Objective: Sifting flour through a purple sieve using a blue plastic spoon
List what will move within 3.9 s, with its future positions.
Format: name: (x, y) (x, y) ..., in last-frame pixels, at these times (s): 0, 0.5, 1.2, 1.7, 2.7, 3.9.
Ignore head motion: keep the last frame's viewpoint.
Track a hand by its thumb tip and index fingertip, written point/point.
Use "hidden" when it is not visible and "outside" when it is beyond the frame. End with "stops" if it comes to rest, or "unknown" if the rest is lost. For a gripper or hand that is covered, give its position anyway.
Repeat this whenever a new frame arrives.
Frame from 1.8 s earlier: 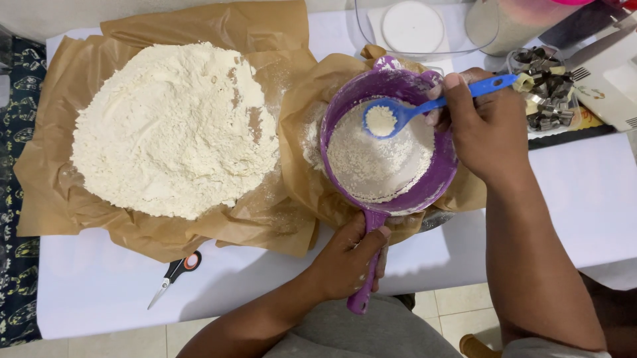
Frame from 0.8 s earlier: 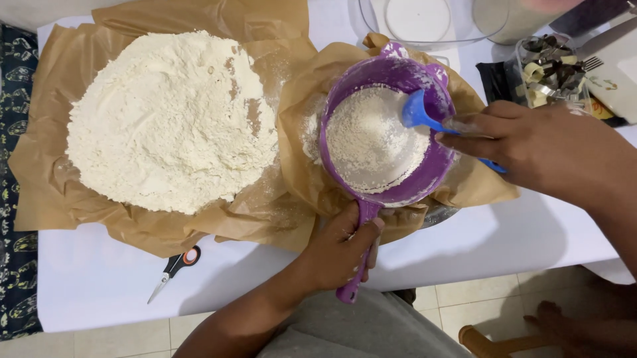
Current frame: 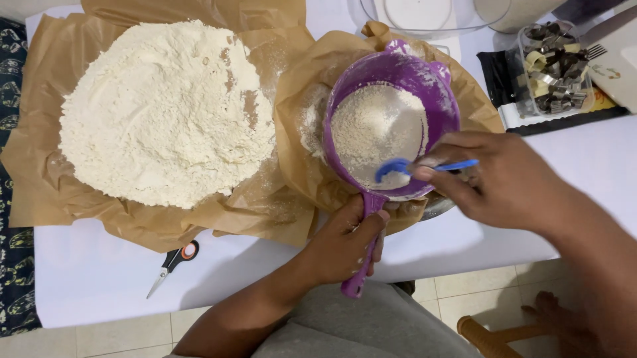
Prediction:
purple sieve: (391, 126) (389, 130) (390, 126) (395, 137) (398, 129) (386, 109)
blue plastic spoon: (424, 169) (430, 117) (481, 92) (447, 94) (450, 77) (469, 120)
left hand: (386, 213)/(383, 223) (389, 220)/(382, 233) (386, 215)/(383, 228) (390, 223)/(383, 237) (389, 223)/(379, 233) (382, 208)/(376, 225)
right hand: (426, 179)/(415, 167) (442, 93)/(428, 121) (494, 69)/(489, 96) (446, 62)/(475, 115) (448, 56)/(446, 87) (484, 134)/(468, 135)

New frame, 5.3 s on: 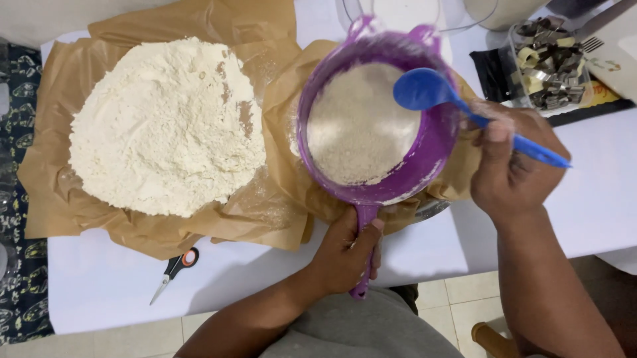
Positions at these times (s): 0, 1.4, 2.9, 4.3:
purple sieve: (377, 118) (385, 136) (385, 149) (369, 127)
blue plastic spoon: (476, 117) (433, 99) (424, 134) (427, 157)
left hand: (381, 222)/(383, 228) (371, 229)/(371, 240) (366, 234)/(367, 243) (359, 219)/(352, 234)
right hand: (496, 124)/(473, 134) (442, 88)/(425, 97) (426, 142)/(418, 134) (421, 153)/(426, 156)

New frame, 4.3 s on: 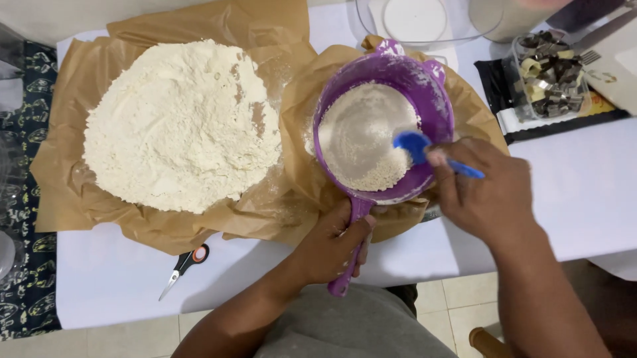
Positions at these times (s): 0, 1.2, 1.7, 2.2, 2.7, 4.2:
blue plastic spoon: (438, 158) (410, 137) (399, 176) (390, 163) (382, 176) (409, 182)
left hand: (372, 217)/(364, 232) (370, 223)/(362, 237) (359, 226)/(363, 233) (353, 221)/(363, 225) (358, 220)/(352, 234) (359, 209)/(348, 217)
right hand: (433, 154)/(437, 157) (421, 138)/(405, 130) (402, 182)/(388, 174) (398, 179)/(386, 165) (378, 191)/(369, 174) (403, 201)/(392, 181)

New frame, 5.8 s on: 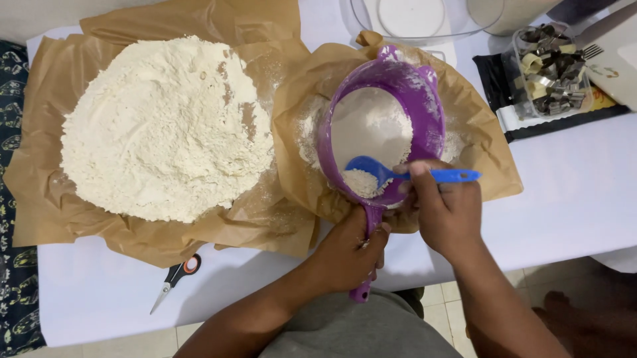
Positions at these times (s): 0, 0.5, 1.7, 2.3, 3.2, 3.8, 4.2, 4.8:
purple sieve: (381, 132) (388, 137) (390, 141) (393, 142) (389, 138) (384, 135) (393, 143) (398, 143)
blue plastic spoon: (409, 176) (418, 132) (454, 113) (457, 111) (452, 140) (427, 191) (444, 160) (424, 190)
left hand: (387, 224)/(383, 230) (388, 228)/(375, 238) (385, 229)/(381, 236) (386, 230)/(379, 241) (386, 231)/(378, 241) (383, 226)/(378, 233) (383, 232)/(382, 242) (386, 237)/(384, 241)
right hand: (416, 163)/(394, 173) (433, 113)/(410, 126) (467, 90)/(445, 107) (467, 94)/(449, 103) (448, 147)/(443, 135) (427, 203)/(416, 192) (441, 164)/(431, 162) (419, 191)/(410, 192)

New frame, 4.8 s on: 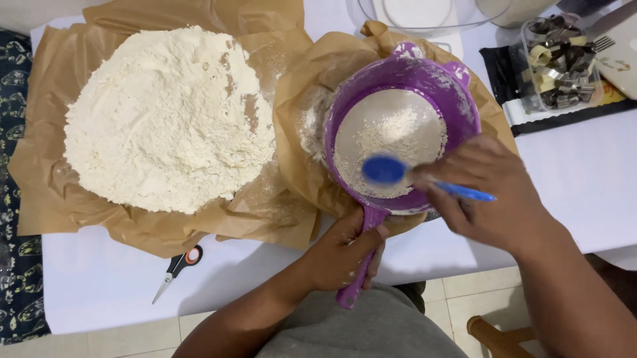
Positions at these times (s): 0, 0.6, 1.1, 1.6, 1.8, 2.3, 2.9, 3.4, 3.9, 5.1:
purple sieve: (401, 134) (400, 134) (407, 128) (409, 122) (392, 121) (388, 119) (384, 118) (387, 125) (397, 129) (395, 134)
blue plastic spoon: (426, 182) (467, 126) (449, 135) (438, 154) (451, 146) (442, 140) (467, 131) (458, 117) (445, 157) (408, 137)
left hand: (387, 229)/(385, 234) (388, 233)/(380, 244) (390, 235)/(377, 242) (385, 233)/(373, 238) (385, 229)/(380, 225) (386, 224)/(379, 230) (387, 223)/(380, 234) (389, 222)/(385, 228) (395, 227)/(389, 231) (405, 238)/(394, 244)
right hand: (421, 183)/(412, 184) (463, 119)/(457, 120) (451, 142)/(436, 134) (441, 159)/(431, 161) (454, 148)/(446, 144) (441, 143)/(425, 127) (463, 142)/(443, 118) (466, 135)/(448, 117) (454, 174)/(439, 152) (418, 113)/(403, 136)

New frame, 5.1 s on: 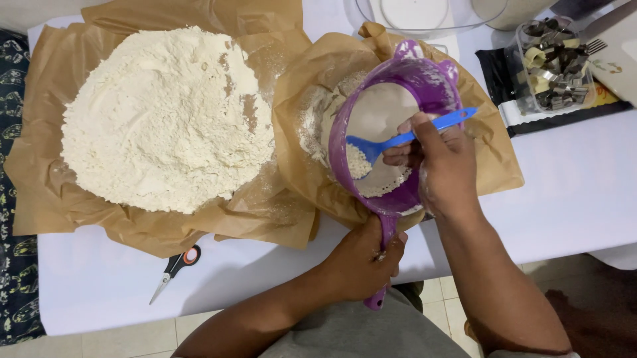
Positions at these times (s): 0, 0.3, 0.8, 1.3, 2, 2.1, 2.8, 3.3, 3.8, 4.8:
purple sieve: (394, 134) (395, 132) (387, 129) (391, 131) (395, 138) (395, 139) (405, 142) (410, 130) stops
blue plastic spoon: (407, 137) (410, 136) (414, 166) (430, 168) (434, 152) (441, 148) (462, 139) (472, 127) (483, 123) (461, 127)
left hand: (405, 237)/(393, 243) (400, 228)/(390, 237) (385, 223)/(379, 229) (386, 224)/(380, 231) (389, 232)/(382, 243) (388, 233)/(380, 244) (396, 235)/(387, 244) (395, 222)/(388, 235) (397, 222)/(395, 228) (397, 219)/(387, 228)
right hand: (417, 113)/(402, 136) (425, 109)/(409, 124) (467, 146)/(442, 157) (484, 161)/(462, 160) (489, 143)/(464, 157) (501, 141)/(477, 147) (521, 132)/(498, 140) (537, 120)/(512, 127) (540, 125)/(517, 126) (503, 153)/(483, 138)

